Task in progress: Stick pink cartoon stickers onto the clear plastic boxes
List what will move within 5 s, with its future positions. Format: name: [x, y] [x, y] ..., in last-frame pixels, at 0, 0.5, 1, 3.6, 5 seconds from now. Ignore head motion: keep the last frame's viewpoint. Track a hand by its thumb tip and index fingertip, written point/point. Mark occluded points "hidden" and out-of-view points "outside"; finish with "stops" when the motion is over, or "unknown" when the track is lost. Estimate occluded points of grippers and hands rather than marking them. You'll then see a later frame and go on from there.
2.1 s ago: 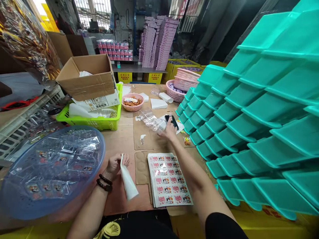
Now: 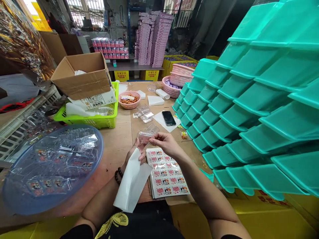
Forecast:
partly used cartoon sticker sheet: [133, 181] [132, 182] [132, 182] hidden [149, 164]
right hand: [148, 140]/[151, 142] [145, 139]/[149, 142] [144, 139]/[150, 142] [61, 142]/[64, 127] [153, 152]/[151, 151]

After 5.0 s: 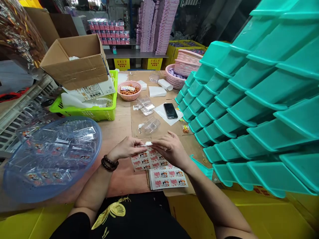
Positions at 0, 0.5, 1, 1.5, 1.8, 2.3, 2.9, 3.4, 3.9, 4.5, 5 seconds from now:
partly used cartoon sticker sheet: [148, 158] [147, 162] [136, 143] [148, 144] [146, 158] [123, 166] [128, 176] [131, 176] [136, 174] [131, 171] [126, 172]
clear plastic box: [150, 126] [150, 126] [151, 124] [167, 120] [153, 124] [150, 128] [147, 128] [146, 128] [144, 126] [143, 126] [135, 126]
pink cartoon sticker: [149, 143] [174, 116] hidden hidden hidden [151, 130] [146, 130] [145, 130] [144, 128] [141, 128] [137, 128]
left hand: [148, 149]/[143, 154] [139, 156]/[138, 152] [144, 124]/[145, 131] [156, 118]/[153, 122] [154, 121]/[161, 133] [139, 126]/[150, 123] [139, 127]/[146, 122] [142, 128]/[146, 127] [137, 126]/[142, 127] [132, 125]/[138, 126] [129, 125]/[135, 124]
right hand: [153, 146]/[150, 145] [162, 125]/[171, 111] [154, 133]/[156, 109] [165, 132]/[174, 102] [160, 148]/[150, 119] [157, 129]/[157, 131] [148, 128]/[150, 130] [144, 127]/[148, 130] [144, 131]/[150, 122] [144, 130]/[151, 116] [144, 126]/[143, 134]

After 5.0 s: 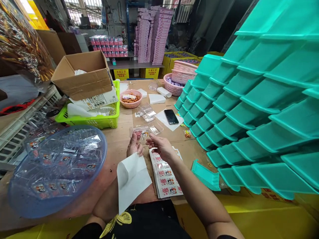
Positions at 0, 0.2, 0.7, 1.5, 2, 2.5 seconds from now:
partly used cartoon sticker sheet: [133, 181] [133, 181] [134, 179] [139, 177] [135, 177] [131, 178]
right hand: [149, 133]/[148, 141] [145, 134]/[148, 139] [145, 135]/[151, 140] [151, 135]/[153, 141] [153, 133]/[155, 134] [150, 133]/[150, 135]

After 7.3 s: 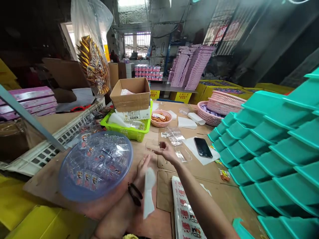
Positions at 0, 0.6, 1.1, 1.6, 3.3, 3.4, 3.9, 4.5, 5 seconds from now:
partly used cartoon sticker sheet: [149, 191] [168, 182] [169, 190] [165, 197] [149, 205] [149, 205] [148, 205] [149, 206] [150, 207]
clear plastic box: [183, 155] [183, 155] [183, 155] [180, 155] [172, 171] stops
pink cartoon sticker: hidden hidden [169, 173] hidden [176, 177] [176, 177] [175, 177] stops
left hand: [152, 156]/[153, 155] [160, 155]/[154, 147] [167, 168]/[163, 171] [159, 178]/[158, 178] [165, 175]/[173, 172] [166, 175]/[173, 173] [166, 176]/[171, 174] [168, 177]/[173, 171] [169, 177]/[173, 171]
right hand: [154, 152]/[158, 144] [162, 176]/[164, 174] [171, 170]/[169, 170] [180, 162]/[184, 148] [181, 175]/[185, 176] [180, 175]/[184, 175] [179, 176]/[183, 176] stops

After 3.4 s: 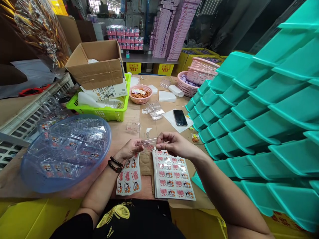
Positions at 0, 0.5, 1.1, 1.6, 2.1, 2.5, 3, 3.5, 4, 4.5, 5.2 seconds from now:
partly used cartoon sticker sheet: [129, 175] [129, 175] [130, 176] [131, 176] [135, 175] [136, 175] [140, 171] [138, 166] [134, 177] stops
clear plastic box: [149, 143] [148, 143] [148, 143] [148, 142] [151, 140] [151, 139] [149, 135] [143, 132] [148, 137] stops
pink cartoon sticker: [151, 147] [150, 147] [150, 147] [150, 146] [152, 145] [153, 145] [154, 142] [168, 133] [148, 142] stops
left hand: [143, 147]/[152, 144] [144, 149]/[150, 145] [145, 148]/[152, 143] [147, 148]/[152, 142] [149, 148]/[148, 139] [150, 146]/[148, 139] [150, 143]/[146, 137] [143, 137]/[142, 133] [143, 143]/[152, 139] stops
right hand: [153, 145]/[159, 144] [152, 146]/[159, 145] [151, 146]/[158, 145] [153, 145]/[158, 145] [157, 145]/[161, 136] [157, 143]/[164, 137] [159, 141]/[161, 140] [165, 130]/[172, 130] [153, 138]/[156, 132] stops

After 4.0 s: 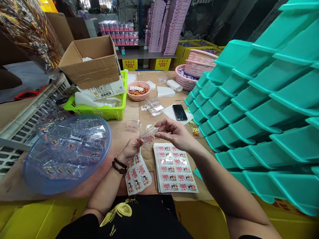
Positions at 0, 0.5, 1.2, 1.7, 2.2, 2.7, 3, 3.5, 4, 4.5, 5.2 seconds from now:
partly used cartoon sticker sheet: [137, 175] [136, 174] [135, 174] [138, 175] [142, 169] [136, 171] [134, 171] [133, 171] [134, 172] [139, 171] [140, 168]
left hand: [144, 140]/[152, 136] [144, 141]/[154, 135] [144, 141]/[153, 137] [147, 140]/[152, 136] [147, 136]/[148, 132] [142, 139]/[152, 136] [141, 140]/[152, 136] [142, 141]/[151, 137] [143, 141]/[151, 137] [146, 141]/[148, 135] [145, 142]/[144, 135]
right hand: [154, 134]/[156, 128] [152, 134]/[154, 129] [152, 134]/[155, 129] [153, 134]/[155, 130] [155, 136]/[154, 136] [154, 132]/[156, 125] [153, 133]/[155, 126] [152, 133]/[155, 126] [151, 134]/[154, 127] [153, 136]/[155, 129] [157, 129]/[165, 121]

